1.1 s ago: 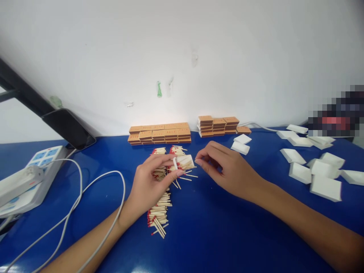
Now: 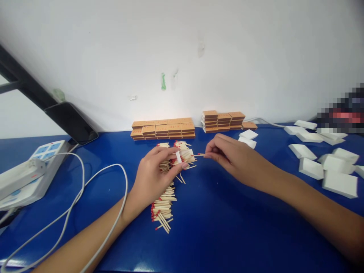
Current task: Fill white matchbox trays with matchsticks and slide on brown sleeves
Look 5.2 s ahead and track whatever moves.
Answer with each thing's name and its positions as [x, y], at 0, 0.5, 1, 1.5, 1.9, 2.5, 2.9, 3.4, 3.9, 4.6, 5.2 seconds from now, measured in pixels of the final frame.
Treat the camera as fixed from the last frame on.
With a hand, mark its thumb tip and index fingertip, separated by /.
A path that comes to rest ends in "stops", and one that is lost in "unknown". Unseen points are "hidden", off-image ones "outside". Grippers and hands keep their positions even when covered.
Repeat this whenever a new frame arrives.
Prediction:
white matchbox tray: [185, 156] [192, 161] [193, 162] [176, 145] [182, 149] [184, 151] [183, 151] [183, 152] [181, 151] [193, 161] [182, 150]
few red-tipped matchsticks: hidden hidden hidden hidden [188, 172] [186, 175] [186, 176] [194, 172] [199, 166] [195, 157] hidden
left hand: [186, 164]/[182, 152] [192, 169]/[187, 155] [193, 170]/[188, 157] [177, 152]/[170, 141] [181, 157]/[175, 144] [183, 158]/[178, 145] [183, 158]/[177, 145] [183, 159]/[177, 146] [183, 159]/[177, 146] [192, 169]/[188, 155] [182, 158]/[176, 145]
right hand: [206, 153]/[210, 157] [203, 159]/[204, 161] [201, 158]/[200, 161] [194, 169]/[194, 169] [192, 171]/[196, 173] [183, 176]/[190, 175] [193, 174]/[195, 178] [198, 171]/[201, 175] [206, 163]/[210, 169] [205, 155]/[201, 159] [193, 174]/[195, 175]

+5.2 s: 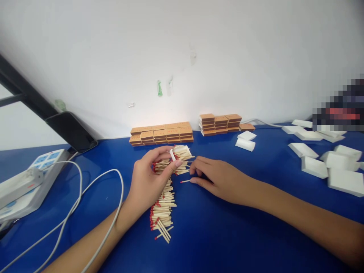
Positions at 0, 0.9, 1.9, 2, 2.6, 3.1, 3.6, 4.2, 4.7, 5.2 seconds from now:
white matchbox tray: [180, 153] [182, 156] [182, 157] [178, 153] [176, 152] [176, 152] [175, 151] [172, 149] [173, 150] [175, 152]
red-tipped matchstick: [187, 181] [188, 182] [195, 181] [199, 180] stops
few red-tipped matchsticks: hidden hidden hidden [195, 174] [196, 174] [195, 161] [200, 177] [200, 177] [200, 173] [199, 173]
left hand: [180, 161]/[174, 149] [182, 164]/[177, 151] [181, 163]/[176, 151] [179, 161]/[174, 150] [177, 158]/[170, 147] [177, 158]/[170, 147] [175, 157]/[169, 146] [173, 155]/[166, 146] [174, 157]/[168, 147] [176, 158]/[169, 146]
right hand: [193, 178]/[195, 178] [195, 178]/[199, 181] [196, 177]/[202, 182] [199, 171]/[203, 177] [198, 172]/[198, 175] [203, 160]/[204, 163] [190, 163]/[193, 163] [200, 162]/[198, 165] [209, 169]/[211, 173] [207, 170]/[208, 174]

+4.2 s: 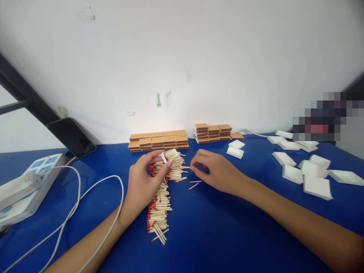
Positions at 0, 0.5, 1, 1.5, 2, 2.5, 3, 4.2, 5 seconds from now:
white matchbox tray: [170, 156] [171, 157] [172, 158] [174, 160] [185, 168] [173, 158] [173, 158] [177, 162] [173, 157]
red-tipped matchstick: [193, 186] [193, 186] [193, 186] [193, 186] [193, 186] [192, 186] [185, 186] [187, 166] hidden
few red-tipped matchsticks: [195, 182] [195, 179] [194, 178] [194, 167] [188, 165] hidden hidden hidden hidden
left hand: [170, 162]/[164, 153] [171, 163]/[166, 154] [173, 164]/[167, 153] [175, 165]/[169, 155] [185, 175]/[179, 163] [174, 164]/[168, 155] [174, 164]/[168, 154] [176, 168]/[171, 159] [174, 163]/[168, 154]
right hand: [194, 168]/[193, 171] [203, 175]/[205, 178] [201, 176]/[202, 179] [201, 165]/[204, 170] [197, 165]/[194, 168] [195, 182]/[198, 186] [190, 181]/[193, 185] [194, 164]/[196, 168] [188, 171]/[191, 173]

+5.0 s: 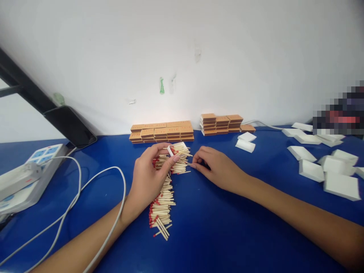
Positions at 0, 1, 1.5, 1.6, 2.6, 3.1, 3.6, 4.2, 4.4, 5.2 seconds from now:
white matchbox tray: [177, 149] [175, 148] [188, 160] [192, 165] [190, 161] [189, 159] [189, 160] [176, 147] [178, 148] [178, 150]
left hand: [177, 155]/[171, 146] [176, 155]/[170, 146] [188, 170]/[183, 156] [192, 174]/[187, 158] [189, 169]/[185, 157] [188, 165]/[183, 156] [188, 167]/[184, 157] [174, 151]/[169, 144] [177, 154]/[171, 145] [178, 156]/[172, 147]
right hand: [192, 164]/[195, 166] [194, 164]/[198, 168] [201, 156]/[204, 161] [200, 158]/[200, 163] [199, 160]/[204, 163] [202, 159]/[198, 159] [198, 165]/[201, 167] [189, 177]/[188, 175] [188, 176]/[188, 180] [188, 177]/[183, 178]

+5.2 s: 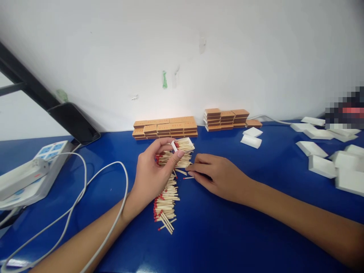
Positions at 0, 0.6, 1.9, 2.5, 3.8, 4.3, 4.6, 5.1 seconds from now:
few red-tipped matchsticks: [189, 177] [189, 178] [196, 163] [202, 152] hidden hidden hidden hidden
red-tipped matchstick: hidden hidden hidden hidden hidden [191, 177] [194, 182] [207, 169]
right hand: [192, 172]/[187, 174] [195, 177]/[193, 174] [201, 162]/[206, 168] [203, 156]/[211, 163] [198, 164]/[204, 163] [197, 174]/[189, 177] [200, 176]/[194, 176] [209, 165]/[206, 170]

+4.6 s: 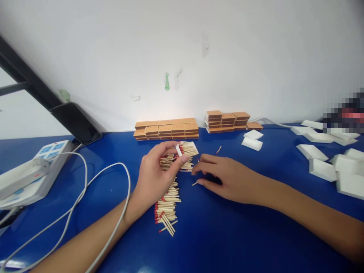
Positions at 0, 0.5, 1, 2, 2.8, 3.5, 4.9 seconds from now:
red-tipped matchstick: [195, 184] [208, 170] [210, 168] [208, 159] [203, 151] hidden hidden
left hand: [188, 156]/[181, 145] [188, 157]/[181, 145] [190, 157]/[182, 145] [189, 157]/[182, 146] [192, 162]/[185, 148] [188, 157]/[182, 147] [185, 154]/[178, 144]
right hand: [202, 177]/[195, 177] [211, 167]/[207, 171] [202, 158]/[207, 160] [210, 156]/[214, 162] [207, 151]/[208, 156] [216, 146]/[215, 149] [206, 162]/[209, 167]

